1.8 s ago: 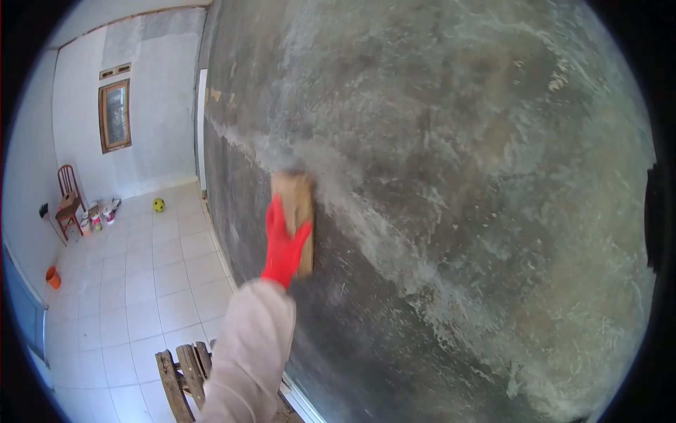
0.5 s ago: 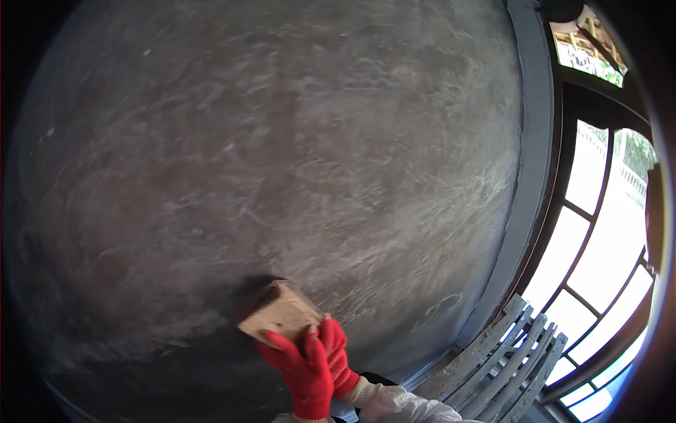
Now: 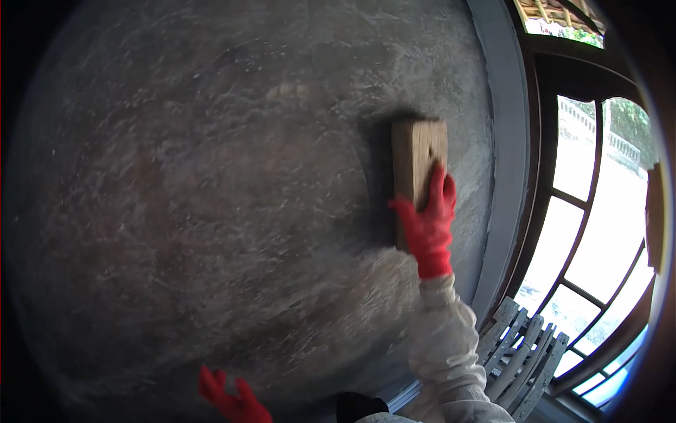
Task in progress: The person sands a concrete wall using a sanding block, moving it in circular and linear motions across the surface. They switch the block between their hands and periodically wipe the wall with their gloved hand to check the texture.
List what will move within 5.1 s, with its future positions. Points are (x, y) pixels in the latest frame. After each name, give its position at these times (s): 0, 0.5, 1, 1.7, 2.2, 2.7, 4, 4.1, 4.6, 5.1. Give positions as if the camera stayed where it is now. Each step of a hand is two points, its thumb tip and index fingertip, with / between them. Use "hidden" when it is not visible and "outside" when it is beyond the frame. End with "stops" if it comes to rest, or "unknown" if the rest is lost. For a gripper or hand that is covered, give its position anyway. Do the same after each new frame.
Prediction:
wooden sanding block: (420, 182) (444, 187) (433, 296) (413, 301) (399, 275) (357, 214) (308, 347) (316, 365) (280, 350) (191, 312)
left hand: (240, 381)/(210, 368) (222, 371)/(217, 362) (229, 369)/(208, 358) (232, 373)/(213, 360) (219, 381)/(212, 370) (208, 394)/(207, 386) outside/(193, 413) outside/(194, 416) outside/(192, 422) outside
right hand: (391, 210)/(439, 173) (427, 207)/(459, 172) (417, 301)/(450, 277) (390, 317)/(422, 289) (374, 294)/(411, 266) (334, 246)/(372, 198) (291, 362)/(309, 343) (304, 374)/(317, 356) (265, 364)/(271, 346) (186, 333)/(175, 297)

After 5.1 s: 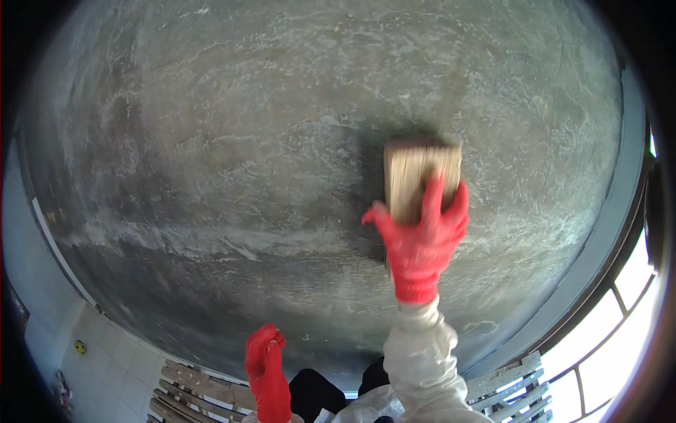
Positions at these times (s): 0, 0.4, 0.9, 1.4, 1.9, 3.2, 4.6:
wooden sanding block: (420, 201) (387, 265) (354, 317) (344, 296) (338, 213) (231, 209) (190, 260)
left hand: (275, 342)/(275, 329) (267, 353)/(267, 340) (281, 362)/(281, 350) (348, 344)/(326, 328) (353, 226)/(310, 202) (263, 231)/(225, 202) (216, 273)/(175, 258)
right hand: (372, 220)/(435, 179) (349, 272)/(399, 238) (330, 323)/(358, 300) (320, 306)/(349, 276) (376, 257)/(396, 221) (385, 314)/(388, 298) (369, 250)/(388, 231)

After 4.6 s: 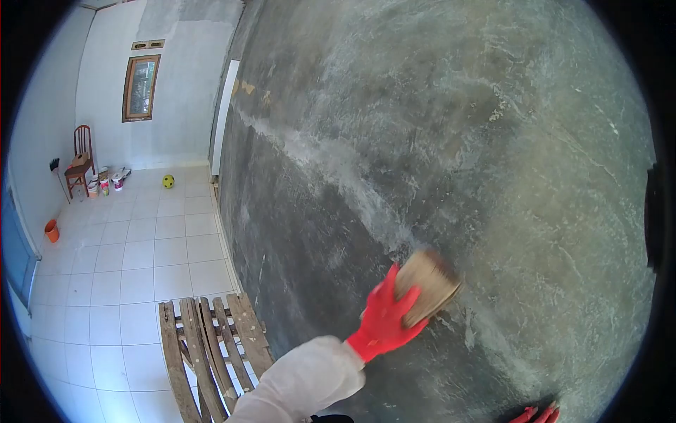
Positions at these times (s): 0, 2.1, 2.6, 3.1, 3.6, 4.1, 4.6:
wooden sanding block: (417, 293) hidden hidden hidden (351, 258) (398, 371) (545, 398)

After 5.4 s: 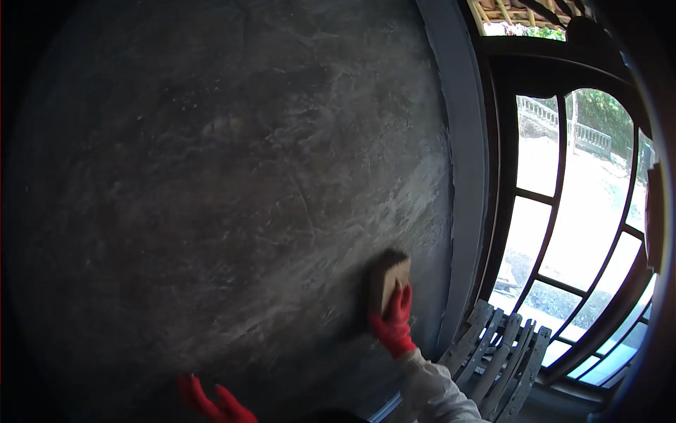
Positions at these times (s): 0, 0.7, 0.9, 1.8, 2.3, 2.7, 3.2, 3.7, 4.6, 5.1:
wooden sanding block: (389, 293) (448, 230) (447, 227) (445, 132) (442, 215) (432, 268) (418, 186) (412, 188) (389, 279) (362, 228)
left hand: (214, 386)/(187, 374) (213, 353)/(187, 349) (216, 349)/(188, 345) (219, 345)/(190, 341) (204, 358)/(183, 347) (206, 359)/(184, 349) (208, 361)/(186, 350) (212, 360)/(192, 348) (175, 365)/(150, 355) (177, 367)/(154, 355)
right hand: (369, 306)/(399, 275) (436, 231)/(457, 207) (438, 231)/(457, 206) (439, 141)/(452, 114) (431, 228)/(449, 199) (419, 271)/(441, 245) (408, 211)/(426, 179) (398, 212)/(417, 178) (375, 294)/(394, 271) (343, 258)/(367, 224)

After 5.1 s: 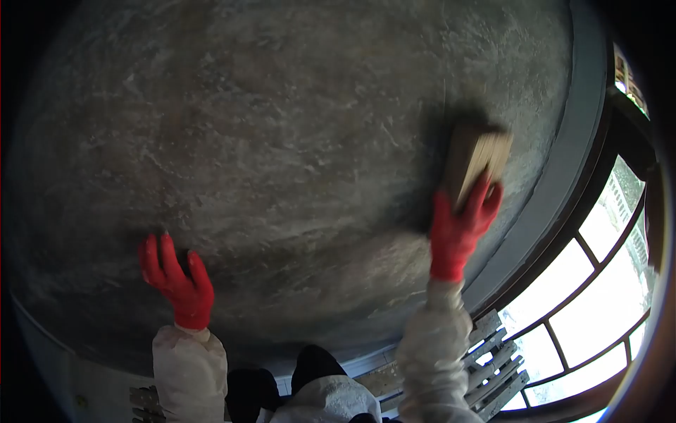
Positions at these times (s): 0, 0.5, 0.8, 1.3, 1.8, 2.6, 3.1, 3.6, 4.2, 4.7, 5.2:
wooden sanding block: (473, 180) (448, 147) (377, 288) (372, 246) (325, 159) (295, 304) (243, 238) (172, 203) (152, 208) (183, 241) (227, 301)
left hand: (187, 251)/(164, 230) (193, 252)/(169, 231) (157, 263)/(130, 247) (157, 261)/(133, 246) (159, 262)/(136, 245) (149, 316)/(121, 300) (166, 341)/(137, 322) (170, 359)/(141, 341) (222, 338)/(181, 318) (195, 284)/(200, 266) (261, 314)/(207, 308)
right hand: (435, 200)/(483, 178) (407, 171)/(465, 132) (354, 291)/(389, 281) (331, 258)/(375, 240) (279, 206)/(323, 151) (273, 313)/(294, 302) (221, 270)/(229, 231) (167, 243)/(150, 176) (148, 250)/(132, 183) (160, 278)/(138, 224) (261, 306)/(256, 268)

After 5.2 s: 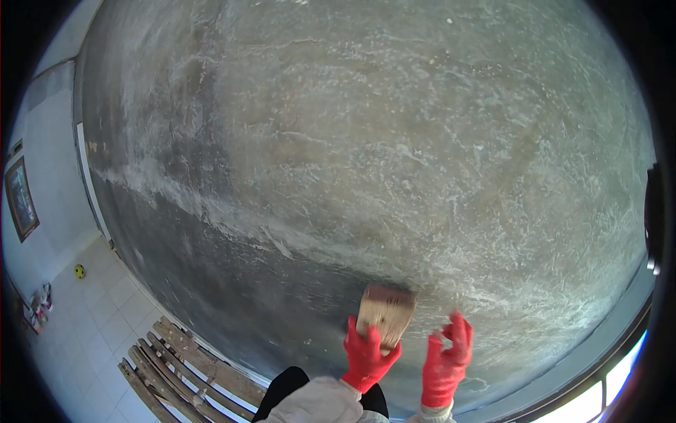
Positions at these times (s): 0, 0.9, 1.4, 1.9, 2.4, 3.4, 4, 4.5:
wooden sanding block: (383, 320) (373, 273) (371, 230) (372, 247) (374, 255) (295, 317) (278, 308) (259, 252)
left hand: (395, 341)/(375, 319) (381, 304)/(360, 274) (379, 266)/(358, 226) (378, 281)/(357, 247) (384, 283)/(362, 247) (315, 327)/(290, 307) (299, 319)/(276, 301) (281, 273)/(248, 246)
right hand: (432, 336)/(457, 309) (451, 348)/(460, 327) (451, 332)/(458, 311) (434, 326)/(441, 307) (450, 322)/(457, 303) (455, 263)/(467, 241) (452, 245)/(472, 224) (440, 199)/(448, 164)

